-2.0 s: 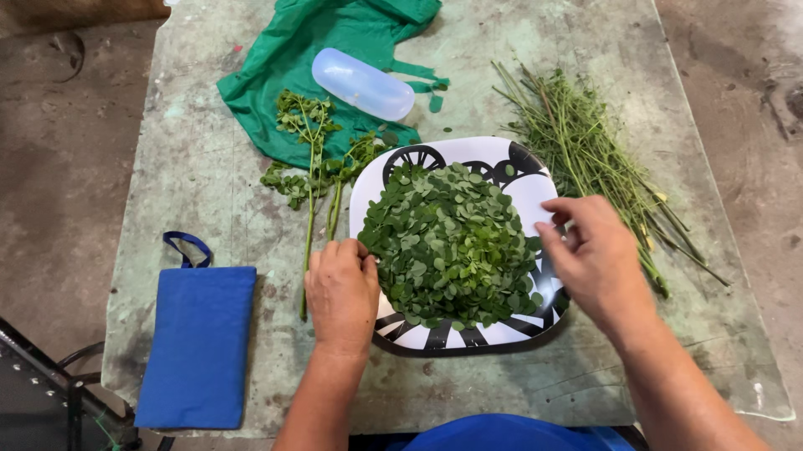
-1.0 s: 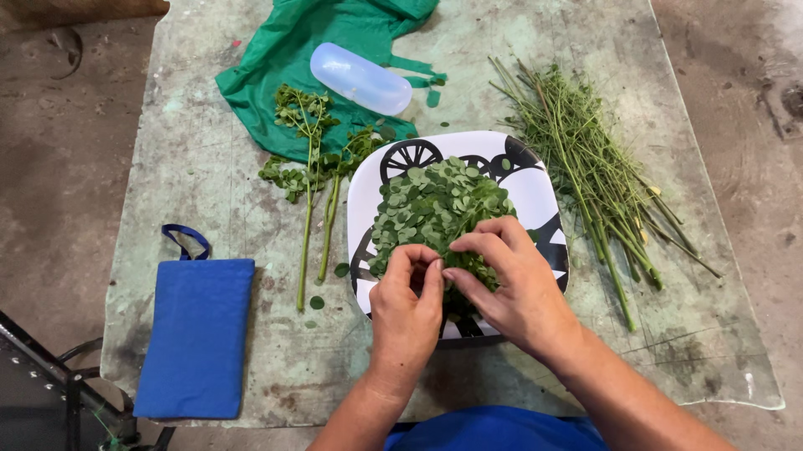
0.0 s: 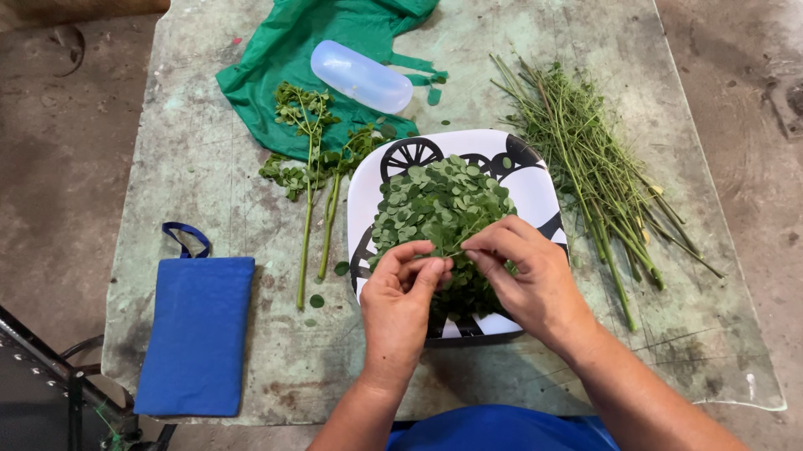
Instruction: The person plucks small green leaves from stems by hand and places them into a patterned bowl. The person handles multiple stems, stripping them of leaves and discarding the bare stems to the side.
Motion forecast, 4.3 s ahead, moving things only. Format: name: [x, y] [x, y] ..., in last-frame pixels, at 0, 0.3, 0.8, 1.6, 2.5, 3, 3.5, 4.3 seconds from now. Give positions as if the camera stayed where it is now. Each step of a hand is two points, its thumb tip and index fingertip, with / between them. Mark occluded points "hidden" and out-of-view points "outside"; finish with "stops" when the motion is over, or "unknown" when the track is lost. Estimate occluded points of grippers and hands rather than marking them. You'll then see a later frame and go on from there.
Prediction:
small leafy green sprig: [457, 251] [460, 247] [455, 236] [450, 245] [448, 236] [439, 234] [430, 222] [427, 228]
left hand: [437, 262]/[432, 247] [437, 261]/[432, 245] [433, 259]/[428, 243] [441, 264]/[439, 253] [425, 258]/[419, 242] [422, 253]/[414, 238] [407, 247]/[398, 232] [401, 246]/[391, 233]
right hand: [473, 256]/[470, 246] [482, 246]/[478, 239] [483, 246]/[469, 239] [464, 267]/[462, 262] [470, 264]/[462, 259] [456, 273]/[459, 263] [465, 285]/[452, 256] [467, 272]/[462, 260]

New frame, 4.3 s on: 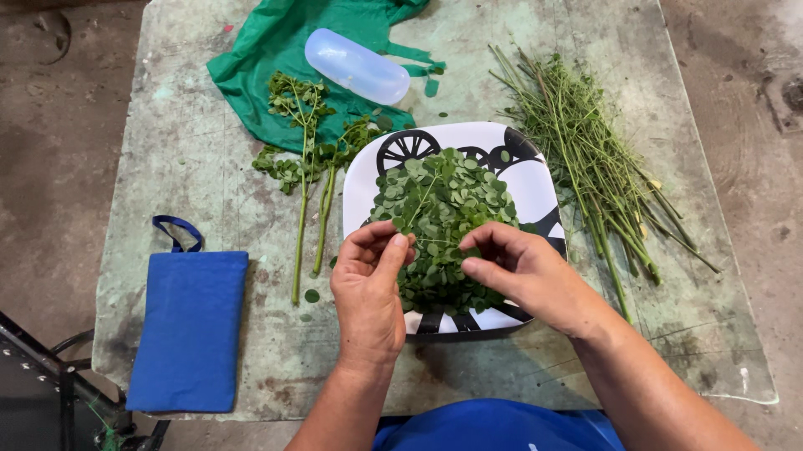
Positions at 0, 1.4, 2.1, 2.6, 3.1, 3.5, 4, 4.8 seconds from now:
small leafy green sprig: [427, 222] [479, 235] [505, 249] [516, 272] [517, 261] [513, 267] [511, 262] [518, 263]
left hand: [400, 239]/[389, 226] [447, 264]/[440, 250] [462, 283]/[465, 273] [464, 296]/[467, 290] [468, 298]/[472, 294] [461, 290]/[464, 280] [461, 290]/[464, 282] [467, 296]/[470, 291]
right hand: [468, 267]/[462, 254] [477, 241]/[456, 229] [494, 242]/[481, 228] [484, 277]/[481, 279] [479, 251]/[478, 262] [497, 277]/[475, 246] [487, 260]/[474, 245] [483, 250]/[475, 242]

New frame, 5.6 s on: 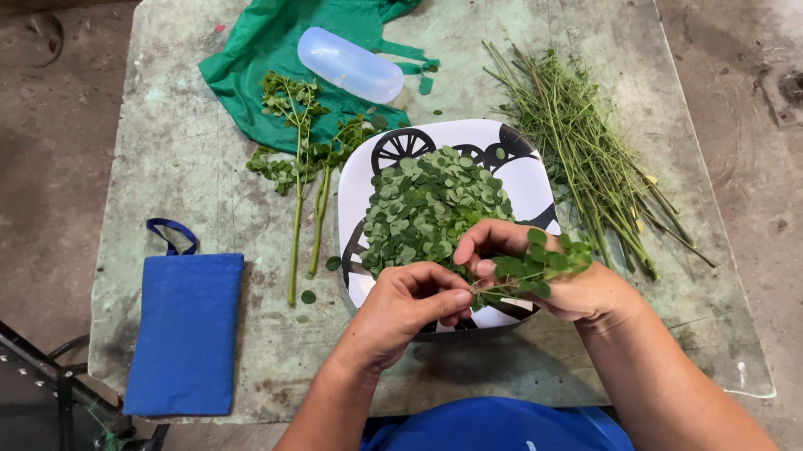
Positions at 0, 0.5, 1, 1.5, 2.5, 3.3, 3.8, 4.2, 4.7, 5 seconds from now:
small leafy green sprig: [522, 276] [519, 270] [515, 264] [502, 259] [493, 245] [481, 249] [463, 271] [466, 273] [460, 267] [455, 264]
left hand: [462, 297]/[466, 295] [459, 296]/[463, 289] [457, 294]/[461, 288] [447, 286]/[449, 275] [437, 273]/[436, 264] [417, 285]/[419, 273] [421, 290]/[420, 272] [438, 274]/[440, 275] [437, 268]/[438, 267] [438, 269]/[439, 266]
right hand: [481, 269]/[465, 261] [490, 266]/[470, 246] [506, 238]/[485, 212] [486, 245]/[474, 243] [483, 245]/[475, 240] [540, 198]/[507, 179] [480, 267]/[475, 262] [476, 265]/[468, 262] [472, 254]/[454, 254] [465, 254]/[462, 260]

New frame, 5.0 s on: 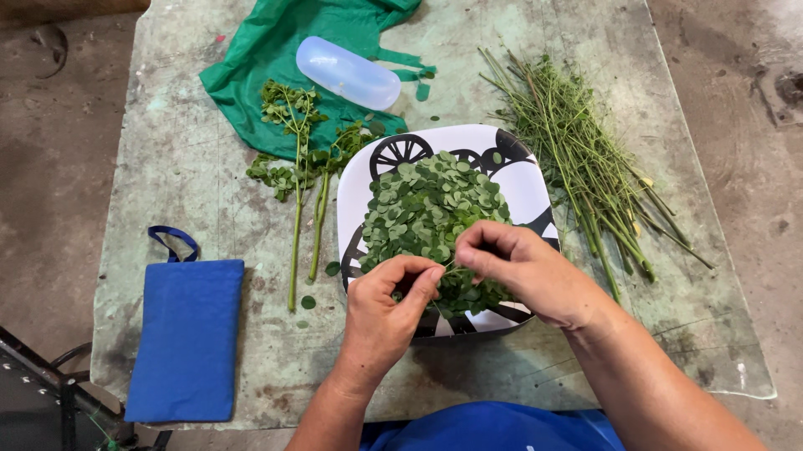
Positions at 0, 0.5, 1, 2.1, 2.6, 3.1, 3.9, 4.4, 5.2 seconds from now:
small leafy green sprig: [453, 267] [458, 272] [462, 272] [459, 266] [459, 270] [450, 263] [452, 252] [450, 246] [450, 244]
left hand: [436, 272]/[437, 269] [433, 273]/[436, 269] [451, 282]/[446, 276] [436, 275]/[433, 273] [437, 274]/[434, 272] [437, 267]/[436, 261] [432, 263]/[433, 259] [427, 258]/[427, 256] [426, 255]/[428, 253]
right hand: [462, 257]/[459, 263] [476, 269]/[454, 250] [467, 278]/[449, 258] [476, 256]/[464, 250] [469, 251]/[449, 242] [459, 270]/[443, 245] [459, 269]/[445, 252] [463, 274]/[445, 243] [454, 276]/[440, 245]

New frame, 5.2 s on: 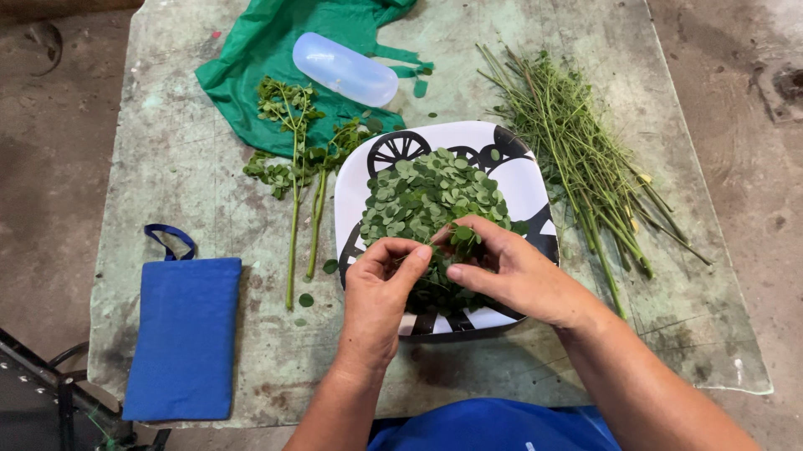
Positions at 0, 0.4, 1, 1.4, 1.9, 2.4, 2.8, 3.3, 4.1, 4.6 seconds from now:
small leafy green sprig: [448, 242] [450, 242] [441, 245] [438, 246] [438, 246] [432, 250] [434, 253] [435, 245] [437, 256] [437, 253]
left hand: [424, 253]/[426, 251] [429, 254]/[430, 251] [413, 245]/[412, 246] [411, 243]/[411, 244] [411, 245]/[411, 246] [407, 259]/[404, 262] [420, 263]/[416, 268] stops
right hand: [452, 274]/[437, 243] [446, 266]/[435, 242] [458, 263]/[446, 255] [458, 259]/[445, 244] [453, 260]/[461, 253] [456, 267]/[460, 225] [457, 253]/[454, 240] [466, 255]/[460, 223] [460, 258]/[454, 244] [446, 269]/[441, 233]

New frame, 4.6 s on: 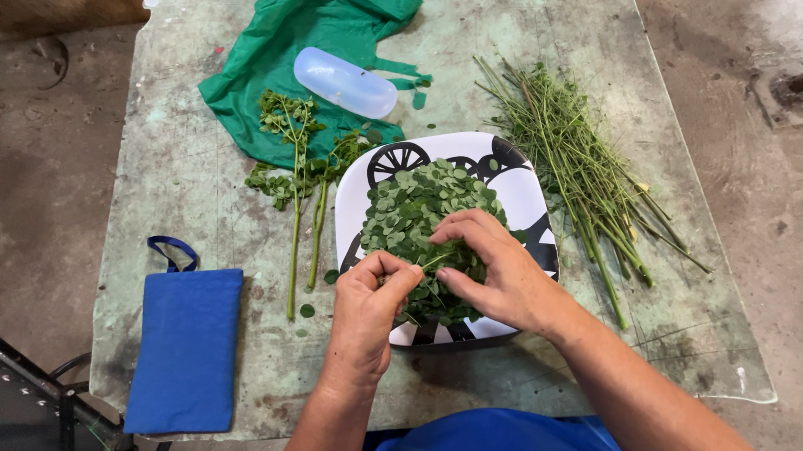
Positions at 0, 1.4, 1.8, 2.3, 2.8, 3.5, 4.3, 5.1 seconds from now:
right hand: [445, 278]/[440, 242] [457, 271]/[455, 256] [449, 271]/[450, 258] [455, 269]/[447, 249] [444, 272]/[445, 259] [462, 255]/[455, 253] [451, 268]/[444, 245] [454, 270]/[447, 243]

